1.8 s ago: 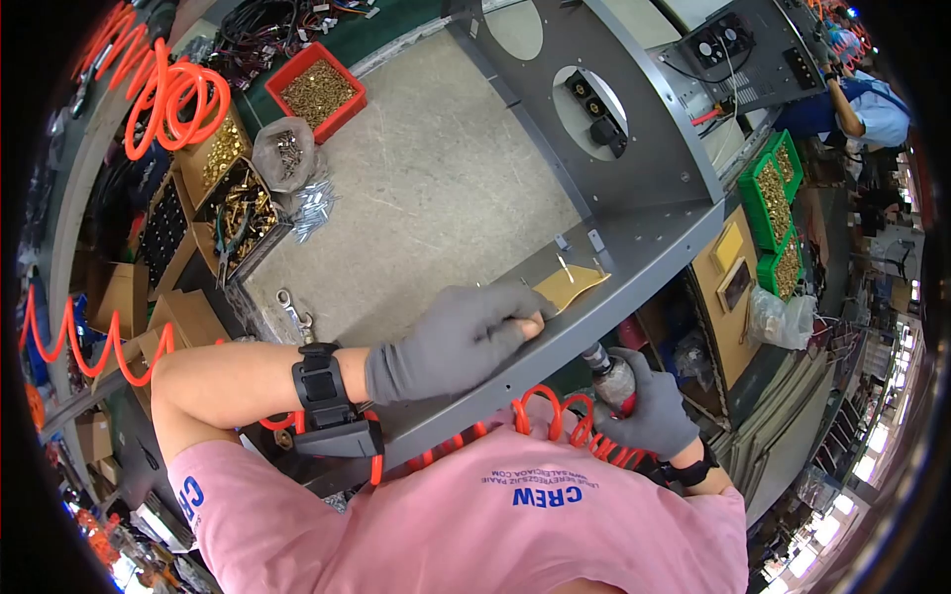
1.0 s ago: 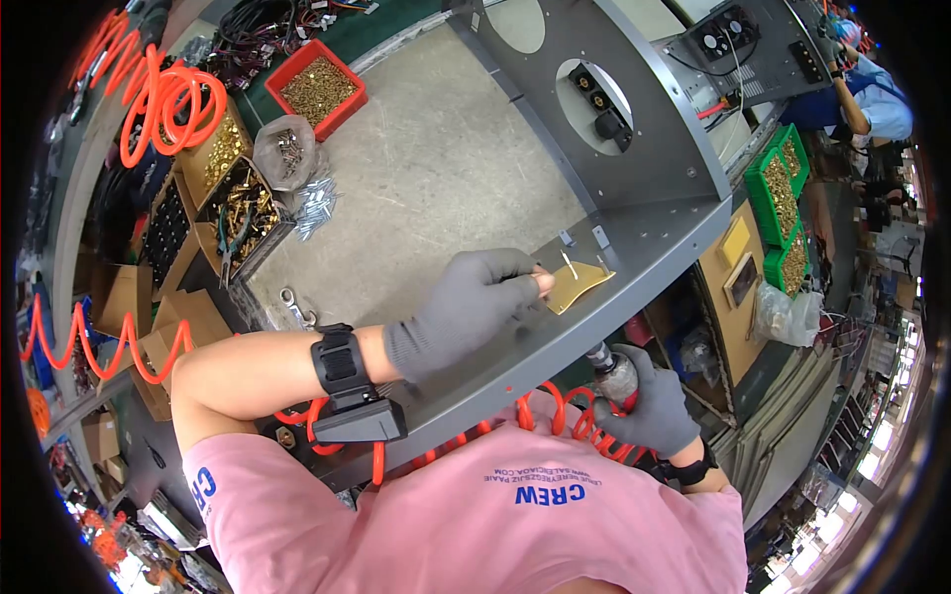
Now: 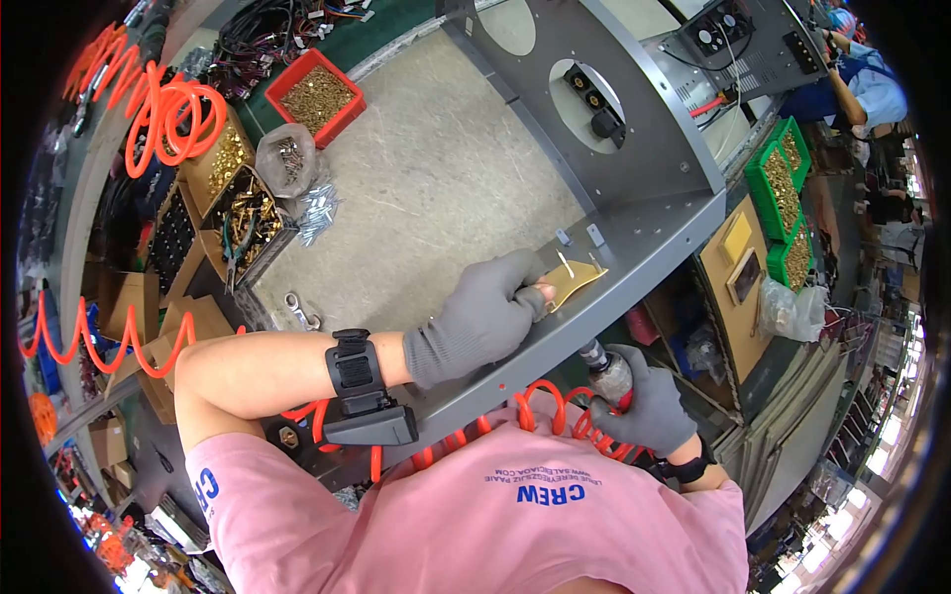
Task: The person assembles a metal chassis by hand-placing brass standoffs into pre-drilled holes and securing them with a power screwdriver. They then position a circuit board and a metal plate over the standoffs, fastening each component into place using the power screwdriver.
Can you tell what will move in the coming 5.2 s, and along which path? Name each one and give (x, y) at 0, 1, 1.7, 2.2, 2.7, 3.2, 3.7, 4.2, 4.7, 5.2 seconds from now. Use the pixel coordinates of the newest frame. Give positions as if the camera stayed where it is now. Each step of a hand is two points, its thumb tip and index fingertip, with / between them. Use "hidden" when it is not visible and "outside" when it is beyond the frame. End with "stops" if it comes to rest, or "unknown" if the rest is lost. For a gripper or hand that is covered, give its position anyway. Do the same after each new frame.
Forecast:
pneumatic power screwdriver: (611, 376) (610, 374) (606, 371) (626, 377) (639, 388) (633, 382) (634, 384) (634, 386) (663, 400) (718, 432)
left hand: (543, 289)/(535, 297) (545, 287)/(537, 294) (545, 282)/(533, 286) (315, 116)/(311, 113) (326, 109)/(329, 104) (308, 87)/(304, 84) (603, 258)/(581, 262) (591, 252)/(576, 261) (663, 178)/(669, 164) (778, 370)/(768, 371)
right hand: (595, 405)/(608, 350) (597, 402)/(609, 349) (594, 398)/(610, 343) (611, 403)/(633, 358) (621, 406)/(645, 370) (615, 404)/(639, 365) (615, 406)/(641, 366) (621, 411)/(644, 372) (646, 422)/(673, 388) (699, 445)/(727, 421)

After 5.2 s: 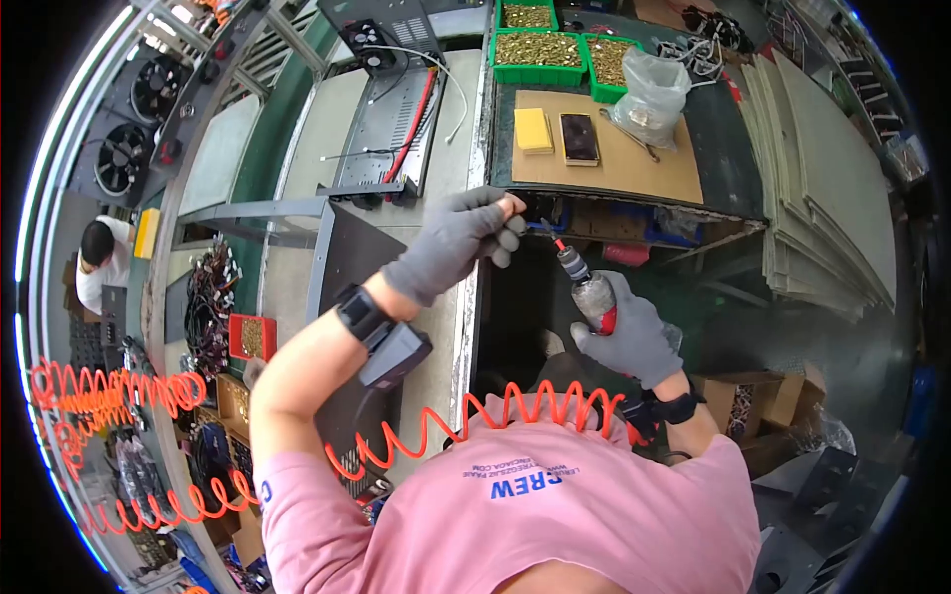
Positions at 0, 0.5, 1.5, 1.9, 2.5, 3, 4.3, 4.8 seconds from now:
pneumatic power screwdriver: (593, 297) (620, 286) (644, 260) (662, 257) (696, 288) (684, 280) (432, 399) (400, 384)
dark rectangular plate: (580, 138) (580, 138) (580, 138) (580, 138) (579, 130) (582, 120) (284, 385) (298, 409)
small brass screw: hidden (583, 211) (617, 183) (641, 204) (685, 223) (668, 212) (357, 373) (334, 365)
left hand: (509, 200)/(521, 208) (579, 193)/(590, 211) (613, 178)/(622, 184) (608, 151)/(599, 154) (593, 157)/(567, 135) (591, 136)/(560, 115) (256, 387)/(284, 377) (284, 401)/(309, 390)
right hand: (578, 329)/(596, 276) (610, 312)/(627, 265) (634, 283)/(648, 244) (651, 277)/(666, 246) (680, 302)/(703, 278) (672, 295)/(689, 271) (441, 429)/(437, 389) (411, 414)/(407, 370)

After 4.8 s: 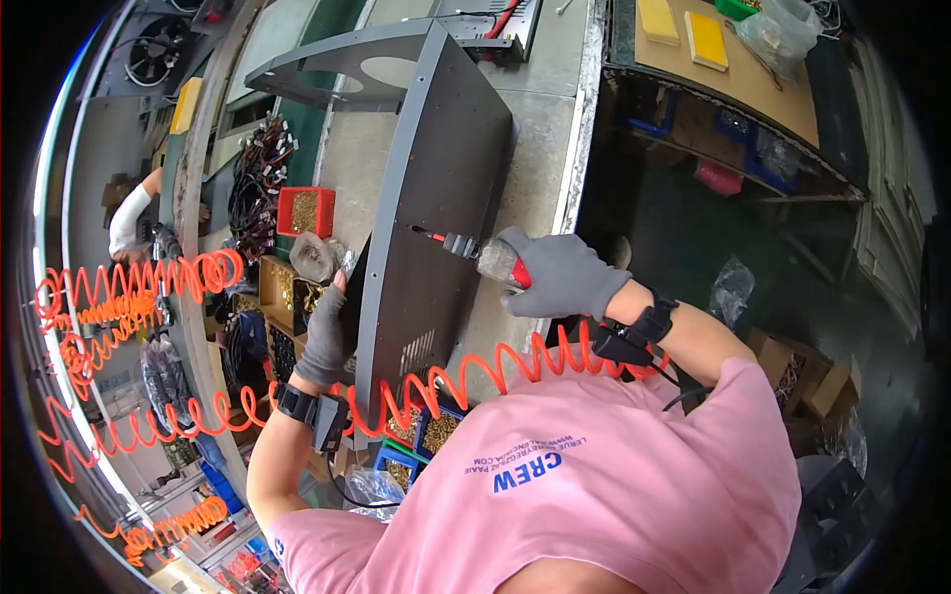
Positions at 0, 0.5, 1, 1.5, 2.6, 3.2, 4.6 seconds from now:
pneumatic power screwdriver: (499, 260) (491, 255) (497, 253) (501, 251) (514, 250) (516, 250) (524, 254)
dark rectangular plate: (357, 285) (358, 272) (362, 286) (370, 273) (369, 250) (370, 246) (377, 209)
left hand: (339, 273)/(374, 262) (335, 277)/(371, 266) (344, 272)/(384, 265) (356, 277)/(392, 281) (373, 292)/(386, 256) (364, 291)/(390, 269) (304, 253)/(307, 255)

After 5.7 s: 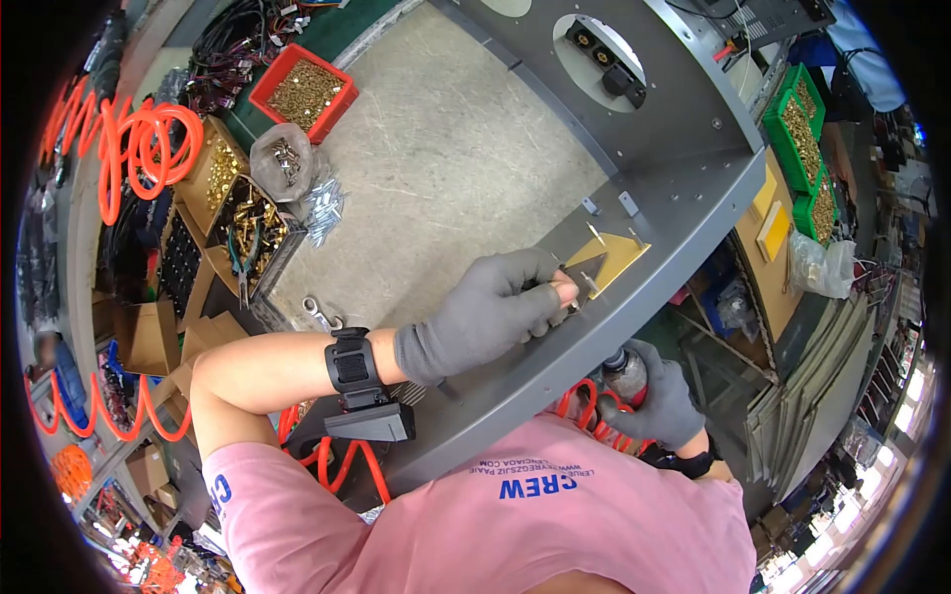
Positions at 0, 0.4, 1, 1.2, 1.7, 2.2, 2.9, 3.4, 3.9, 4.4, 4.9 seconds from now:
pneumatic power screwdriver: (626, 374) (628, 375) (628, 373) (627, 373) (627, 373) (630, 374) (628, 375) (635, 377) (639, 372) (637, 366) (659, 366)
left hand: (570, 295)/(568, 299) (563, 298)/(579, 295) (567, 297)/(577, 296) (574, 297)/(580, 292) (567, 303)/(585, 295) (566, 301)/(577, 293) (565, 297)/(578, 291) (385, 158)/(384, 151) (306, 119)/(301, 106) (321, 120)/(326, 116) (305, 93)/(305, 93)
right hand: (606, 403)/(618, 346) (607, 403)/(619, 346) (611, 401)/(622, 346) (611, 401)/(622, 346) (611, 401)/(621, 347) (612, 403)/(624, 349) (614, 405)/(624, 349) (617, 405)/(631, 350) (618, 396)/(637, 345) (618, 386)/(637, 341) (635, 389)/(657, 342)

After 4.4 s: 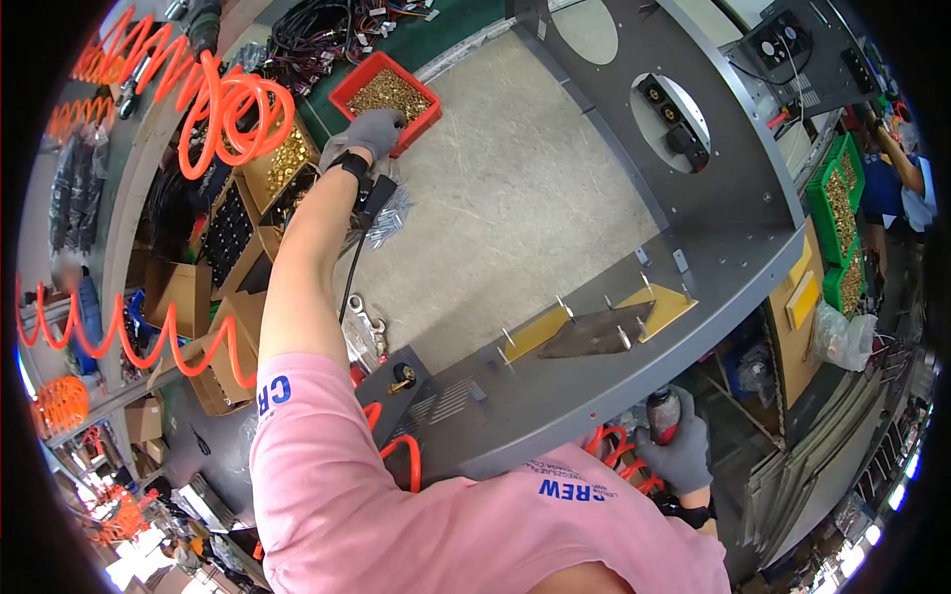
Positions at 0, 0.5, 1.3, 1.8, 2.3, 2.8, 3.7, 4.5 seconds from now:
pneumatic power screwdriver: (663, 411) (683, 414) (701, 433) (695, 435) (692, 444) (685, 444) (678, 437) (647, 414)
small brass screw: hidden hidden hidden hidden (731, 413) (728, 412) (723, 405) (631, 343)
left hand: (398, 128)/(402, 125) (388, 99)/(386, 98) (709, 248)/(685, 272) (740, 379)/(725, 383) (736, 414)/(731, 402) (730, 420)/(732, 395) (728, 413)/(728, 381) (573, 313)/(576, 299)
right hand: (643, 428)/(666, 388) (658, 433)/(684, 391) (672, 456)/(714, 403) (666, 461)/(708, 408) (663, 470)/(709, 418) (656, 476)/(699, 415) (648, 473)/(690, 408) (635, 445)/(652, 400)

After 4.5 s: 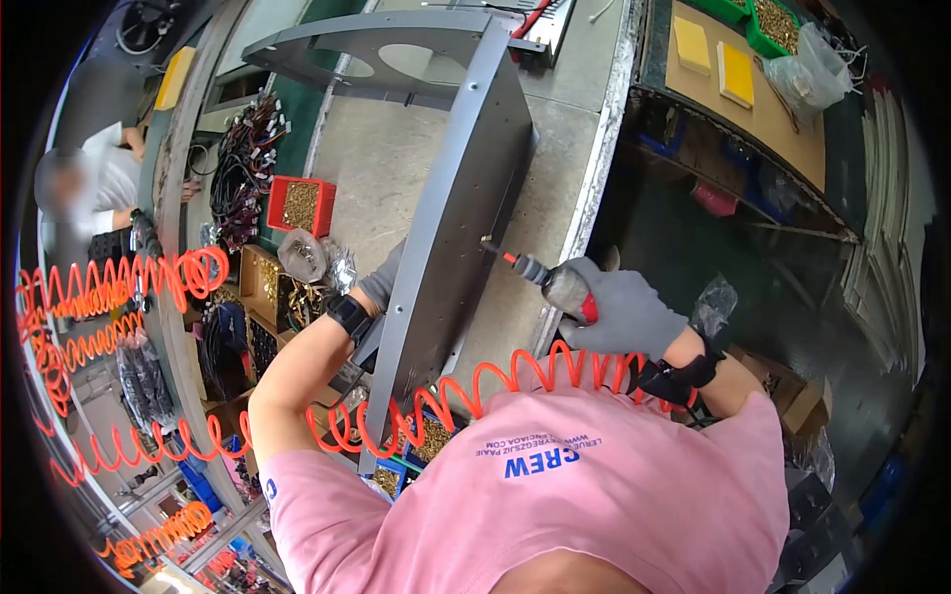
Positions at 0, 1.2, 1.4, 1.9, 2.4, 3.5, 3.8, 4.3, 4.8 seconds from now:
pneumatic power screwdriver: (566, 290) (568, 287) (577, 283) (566, 293) (558, 304) (548, 307) stops
small brass screw: (486, 239) (486, 240) (485, 222) (455, 236) (446, 253) (434, 256) stops
left hand: (440, 250)/(450, 238) (360, 206)/(373, 208) (344, 211)/(390, 200) (432, 243)/(459, 232) (423, 242)/(450, 247) (408, 264)/(429, 244) (402, 254)/(429, 244) (404, 257)/(433, 245) (413, 268)/(428, 249)
right hand: (570, 327)/(569, 274) (570, 327)/(568, 273) (572, 324)/(575, 260) (562, 339)/(561, 263) (557, 350)/(552, 273) (543, 354)/(540, 278) stops

